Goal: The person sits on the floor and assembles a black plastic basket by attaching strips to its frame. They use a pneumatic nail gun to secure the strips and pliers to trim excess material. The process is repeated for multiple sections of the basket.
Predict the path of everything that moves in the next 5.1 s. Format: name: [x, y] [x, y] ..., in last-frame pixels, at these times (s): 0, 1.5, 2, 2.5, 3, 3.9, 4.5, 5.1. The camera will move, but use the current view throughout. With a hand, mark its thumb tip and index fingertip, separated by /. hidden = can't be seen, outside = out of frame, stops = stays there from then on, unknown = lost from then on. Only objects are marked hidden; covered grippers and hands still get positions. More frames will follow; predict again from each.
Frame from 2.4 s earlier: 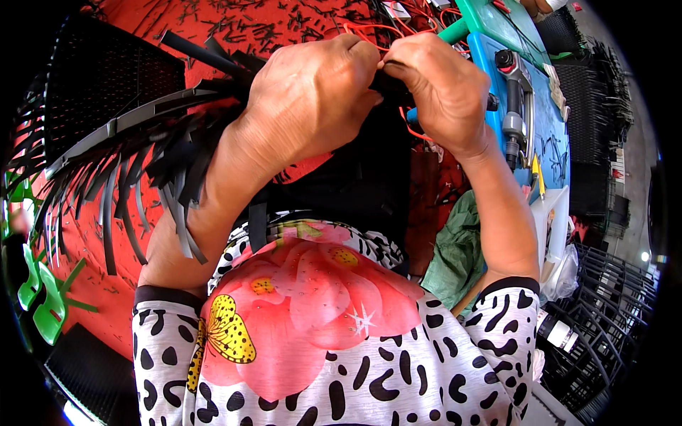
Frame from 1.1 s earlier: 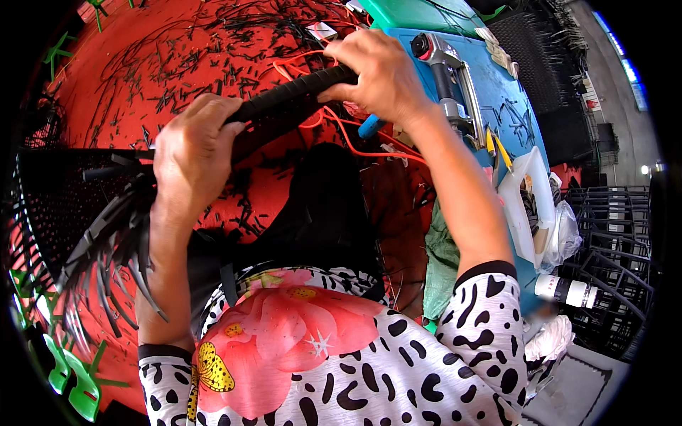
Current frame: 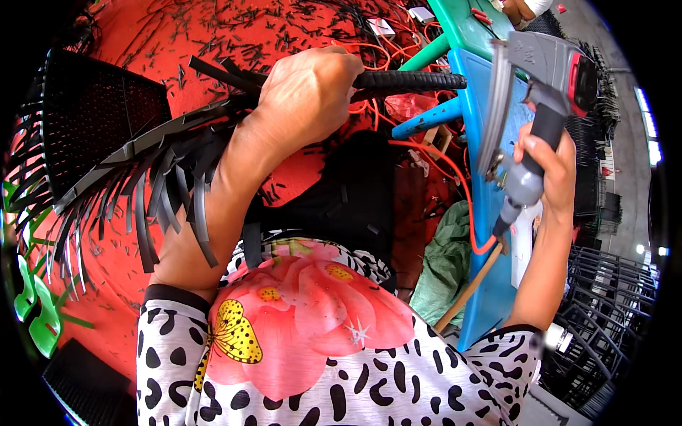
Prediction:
black woven plastic basket: [181, 128] [176, 134] [182, 132] [201, 101] [191, 127] [184, 131] [189, 133] [179, 136]
gray pneumatic nail gun: [536, 112] [500, 157] [496, 115] [494, 101] stops
yellow-handled pliers: [521, 180] [521, 180] [521, 180] [521, 180] [538, 180] [401, 119] [401, 113] [518, 193]
left hand: [340, 86]/[350, 69] [333, 99]/[346, 82] [334, 100]/[339, 89] [311, 82]/[319, 58] [331, 110]/[353, 43] [332, 112]/[366, 46] [329, 112]/[368, 47] [318, 66]/outside
right hand: [528, 136]/[524, 114] [498, 198]/[482, 154] [482, 110]/[495, 103] [516, 149]/[529, 157] [526, 177]/[535, 177] [397, 139]/[402, 93] [394, 115]/[401, 90] [508, 138]/[521, 127]

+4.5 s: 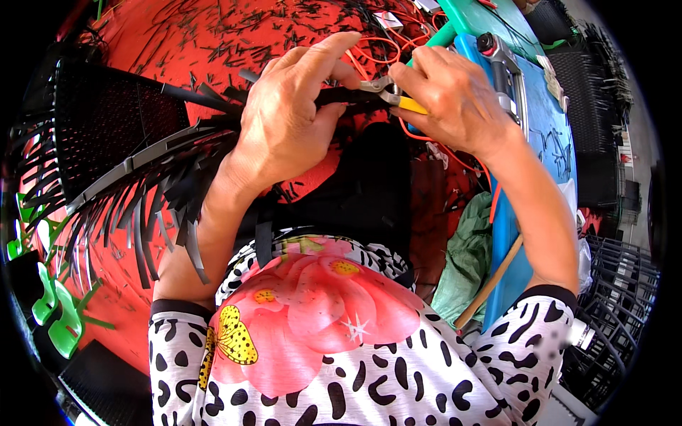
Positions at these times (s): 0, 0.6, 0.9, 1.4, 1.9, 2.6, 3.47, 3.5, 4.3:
black woven plastic basket: [192, 136] [178, 140] [178, 135] [183, 133] [182, 140] [171, 143] [184, 138] [186, 137] [191, 138]
yellow-handled pliers: [396, 98] [532, 172] stops
left hand: [330, 106]/[359, 36] [301, 58]/outside [329, 91]/[312, 4] [362, 235]/[379, 216] [385, 145]/[402, 138] [345, 103]/[341, 89] [337, 109]/[346, 84] [337, 109]/[348, 82] [328, 110]/[349, 89]
right hand: [399, 104]/[402, 78] [523, 123]/[536, 112] [329, 117]/[333, 74] [342, 90]/[361, 81] [364, 78]/[372, 78] [390, 80]/[391, 106] [315, 48]/[336, 56] [314, 52]/[336, 59] [355, 59]/[340, 54]

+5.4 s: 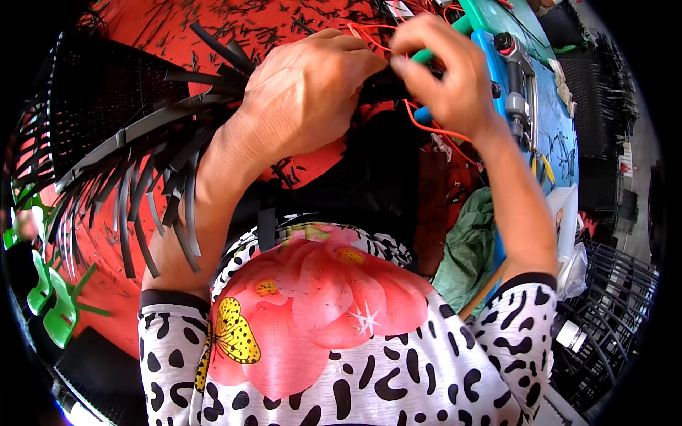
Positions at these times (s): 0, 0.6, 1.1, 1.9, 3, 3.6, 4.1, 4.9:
black woven plastic basket: [181, 110] [164, 123] [174, 119] [192, 108] [167, 122] [169, 126] [172, 122] [206, 61]
gray pneumatic nail gun: [518, 85] [518, 85] [518, 85] [512, 84] [513, 166] [511, 164] [567, 145] [524, 86]
left hand: [346, 81]/[374, 62] [345, 91]/[366, 61] [353, 93]/[357, 48] [345, 96]/[361, 69] [340, 90]/[358, 77] [343, 95]/[361, 74] [342, 93]/[365, 53] [311, 58]/[319, 29]
right hand: [392, 57]/[403, 54] [378, 113]/[387, 110] [365, 48]/[367, 48] [491, 70]/[520, 81] [480, 273]/[483, 241] [478, 257]/[478, 251] [567, 165]/[558, 161] [539, 127]/[560, 121]

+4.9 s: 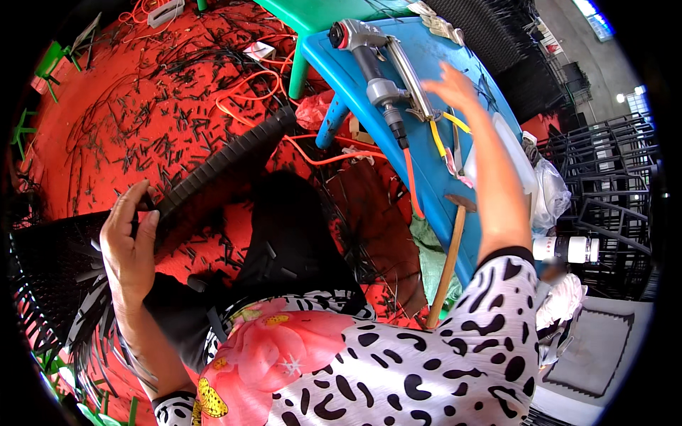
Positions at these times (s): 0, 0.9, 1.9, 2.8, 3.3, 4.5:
black woven plastic basket: [96, 266] [104, 302] [97, 311] [105, 304] [118, 302] [129, 288]
yellow-handled pliers: [443, 126] [253, 163] [465, 125] [451, 133] stops
left hand: [149, 215]/[143, 185] [165, 234]/[148, 187] [111, 238]/[99, 187] [174, 223]/[168, 208] [197, 278]/[187, 248] [219, 278]/[207, 252]
right hand: [420, 85]/[441, 61] [272, 185]/[243, 141] [448, 108]/[470, 93] [166, 222]/[171, 218] [208, 289]/[214, 273] [214, 303]/[220, 300]

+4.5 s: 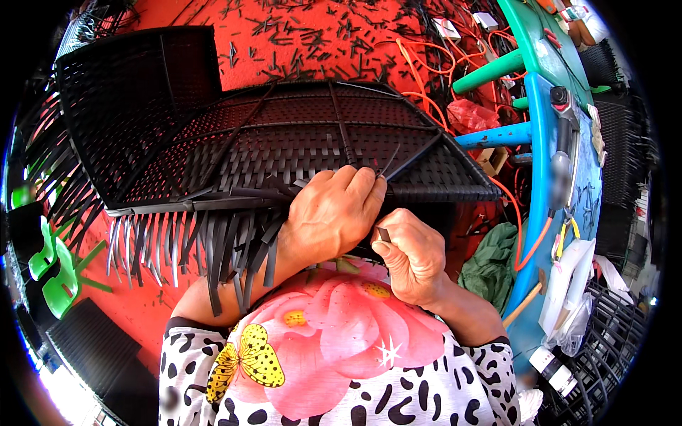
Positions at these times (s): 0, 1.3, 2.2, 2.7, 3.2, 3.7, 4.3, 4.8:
black woven plastic basket: [240, 149] [209, 141] [232, 107] [214, 88] [234, 88] [240, 83] [242, 71] [231, 61]
left hand: [368, 213]/[378, 180] [405, 167]/[402, 144] [397, 123]/[419, 85] [393, 124]/[424, 98] [408, 114]/[431, 94] [414, 103]/[438, 82] [407, 85]/[433, 64] [413, 68]/[441, 55]
right hand: [368, 243]/[379, 244] [417, 71]/[452, 93] [398, 44]/[408, 59] [368, 60]/[384, 67] [418, 70]/[399, 23] [430, 68]/[416, 53] [425, 48]/[412, 45] [428, 47]/[421, 39]

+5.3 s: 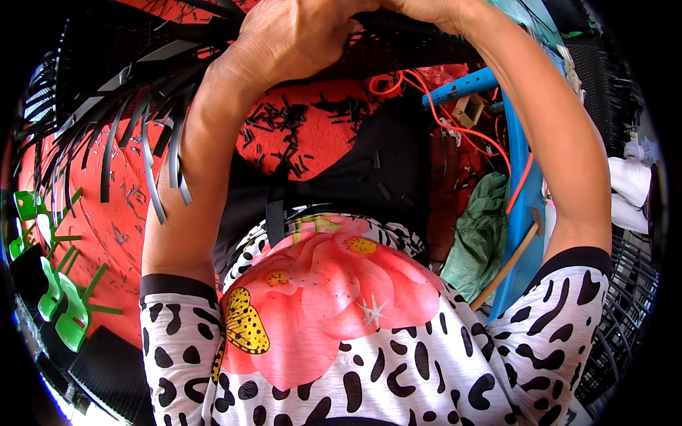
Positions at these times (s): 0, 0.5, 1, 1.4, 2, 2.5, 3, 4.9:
black woven plastic basket: [176, 51] [165, 56] [159, 60] [158, 64] [151, 65] [148, 64] [145, 73] [156, 34]
left hand: [349, 27]/[370, 7] [347, 24]/[363, 3] [344, 35]/[368, 11] [343, 30]/[367, 10] [331, 30]/[367, 12] [343, 24]/[360, 13] [347, 30]/[378, 17] [316, 3]/outside
right hand: [376, 9]/[366, 8] [374, 1]/[359, 5] [386, 18]/[368, 17] [388, 13]/outside [356, 33]/[375, 14] [367, 23]/[371, 18] [369, 35]/[383, 7] outside

